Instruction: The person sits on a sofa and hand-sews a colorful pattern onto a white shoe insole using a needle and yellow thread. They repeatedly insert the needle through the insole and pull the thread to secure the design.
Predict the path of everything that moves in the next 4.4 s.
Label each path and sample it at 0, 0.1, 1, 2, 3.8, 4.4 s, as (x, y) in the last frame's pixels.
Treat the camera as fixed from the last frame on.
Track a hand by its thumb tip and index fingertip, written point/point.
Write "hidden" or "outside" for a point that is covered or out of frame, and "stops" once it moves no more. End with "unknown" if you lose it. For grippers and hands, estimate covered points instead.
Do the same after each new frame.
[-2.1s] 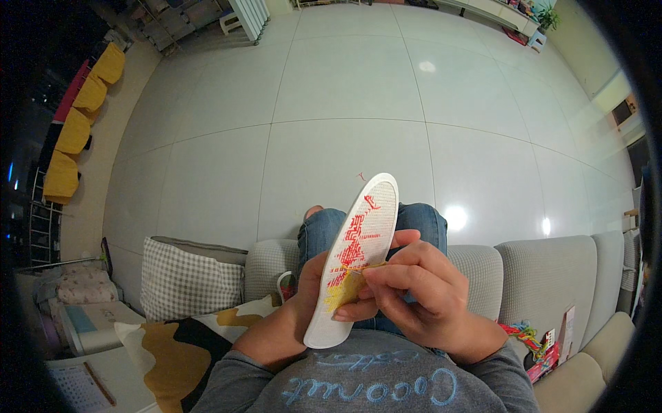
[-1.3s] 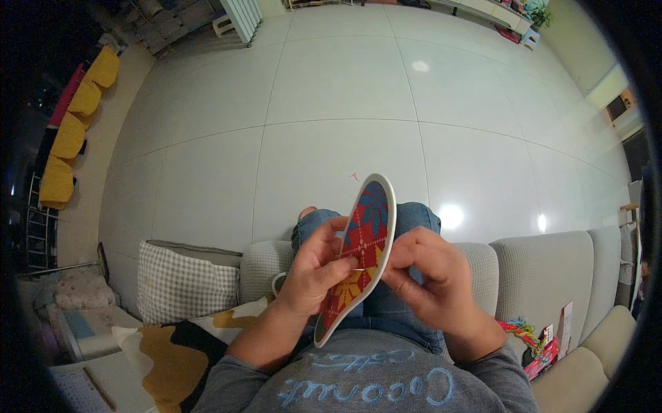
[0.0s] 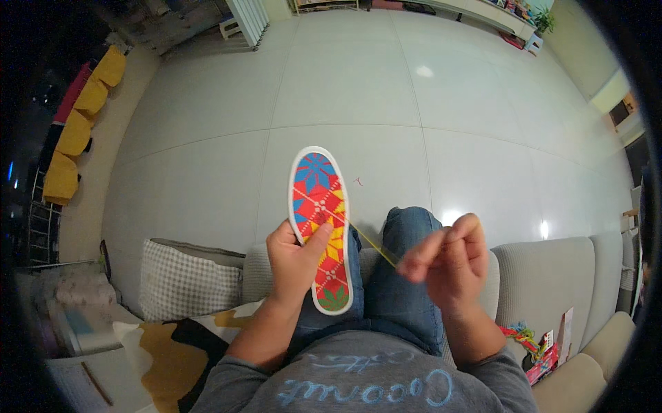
embroidered white shoe insole: (323, 227) (306, 221) (339, 251) (375, 259) (324, 251) (343, 259)
needle with yellow thread: (389, 259) (424, 251) (382, 267) (382, 271) (416, 247) (348, 276)
left hand: (327, 224)/(325, 219) (307, 217)/(304, 211) (342, 259)/(337, 236) (360, 275)/(364, 251) (311, 234)/(373, 224) (341, 240)/(392, 240)
right hand: (457, 240)/(455, 238) (489, 233)/(486, 233) (402, 280)/(397, 264) (391, 273)/(394, 259) (440, 246)/(445, 241) (363, 297)/(367, 281)

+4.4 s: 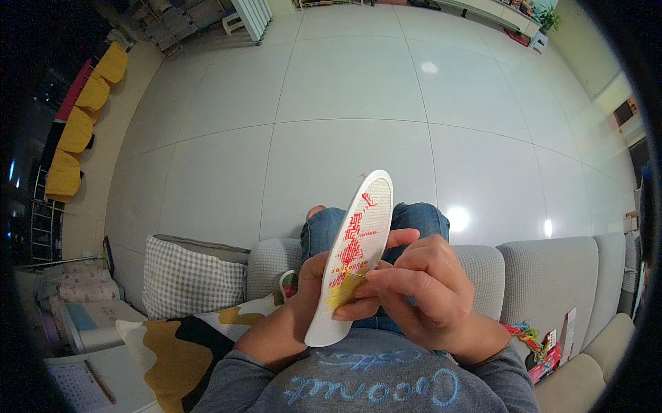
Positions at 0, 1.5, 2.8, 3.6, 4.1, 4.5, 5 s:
embroidered white shoe insole: (352, 256) (364, 249) (368, 259) (311, 232) (348, 256) (350, 261) (352, 263)
needle with yellow thread: (359, 274) hidden (388, 247) (511, 233) (395, 268) stops
left hand: (351, 236)/(401, 237) (358, 255)/(349, 212) (376, 257)/(362, 225) (314, 223)/(312, 215) (352, 266)/(353, 249) (357, 272)/(356, 255) (360, 279)/(357, 258)
right hand: (374, 295)/(378, 279) (391, 266)/(394, 259) (399, 259)/(401, 247) (574, 226)/(568, 225) (416, 285)/(416, 270) (408, 287)/(410, 269) (406, 287)/(409, 270)

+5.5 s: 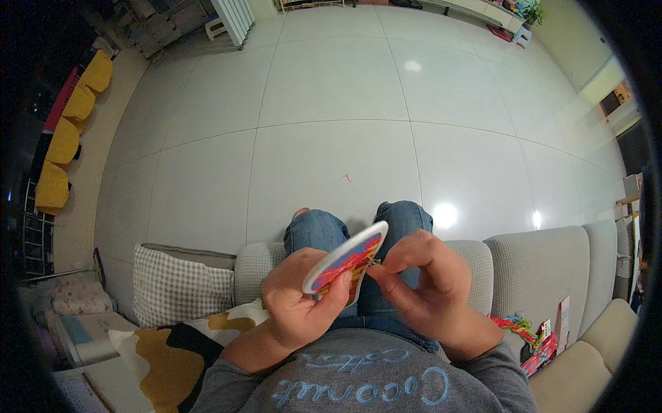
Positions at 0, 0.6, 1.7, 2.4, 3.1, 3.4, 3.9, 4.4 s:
embroidered white shoe insole: (348, 262) (352, 256) (329, 236) (337, 258) (340, 266) (348, 252) (354, 253) (358, 261)
needle with yellow thread: (369, 264) (383, 272) (452, 227) (349, 276) (335, 273) (341, 268) (359, 259) (375, 251)
left hand: (349, 279)/(348, 261) (351, 262)/(350, 236) (314, 224)/(322, 206) (337, 227)/(384, 228) (337, 233)/(385, 229) (343, 237)/(346, 208) (357, 256)/(348, 223) (365, 260)/(358, 229)
right hand: (374, 279)/(384, 264) (387, 240)/(372, 239) (494, 204)/(493, 203) (371, 292)/(370, 275) (355, 286)/(354, 275) (361, 281)/(364, 268) (389, 257)/(395, 216) (386, 257)/(389, 248)

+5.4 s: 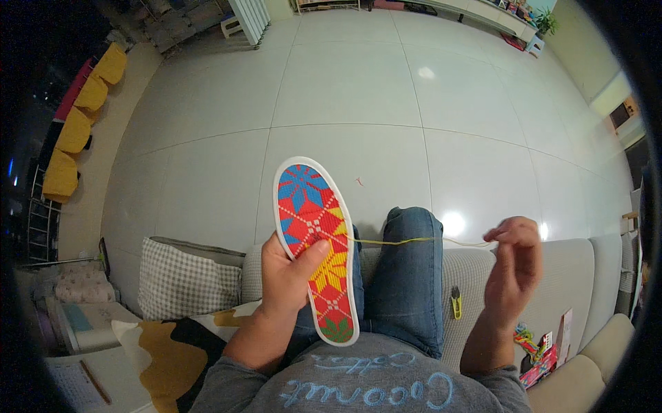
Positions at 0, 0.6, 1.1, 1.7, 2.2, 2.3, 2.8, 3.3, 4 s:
embroidered white shoe insole: (321, 246) (336, 263) (335, 268) (370, 301) (354, 256) (361, 256) (346, 248) (330, 234) (331, 240)
needle with yellow thread: (455, 242) (387, 280) (382, 279) (379, 257) (390, 268) (394, 273) (420, 236) (466, 238) (440, 244)
left hand: (323, 240)/(320, 222) (349, 277)/(342, 252) (348, 282)/(343, 261) (363, 302)/(358, 269) (360, 262)/(359, 246) (366, 263)/(365, 245) (351, 251)/(348, 227) (333, 234)/(329, 211) (337, 243)/(325, 211)
right hand: (500, 242)/(503, 239) (404, 300)/(406, 282) (399, 298)/(400, 280) (395, 291)/(397, 274) (400, 248)/(390, 252) (394, 251)/(384, 254) (464, 208)/(460, 210) (524, 216)/(521, 219) (485, 212)/(484, 211)

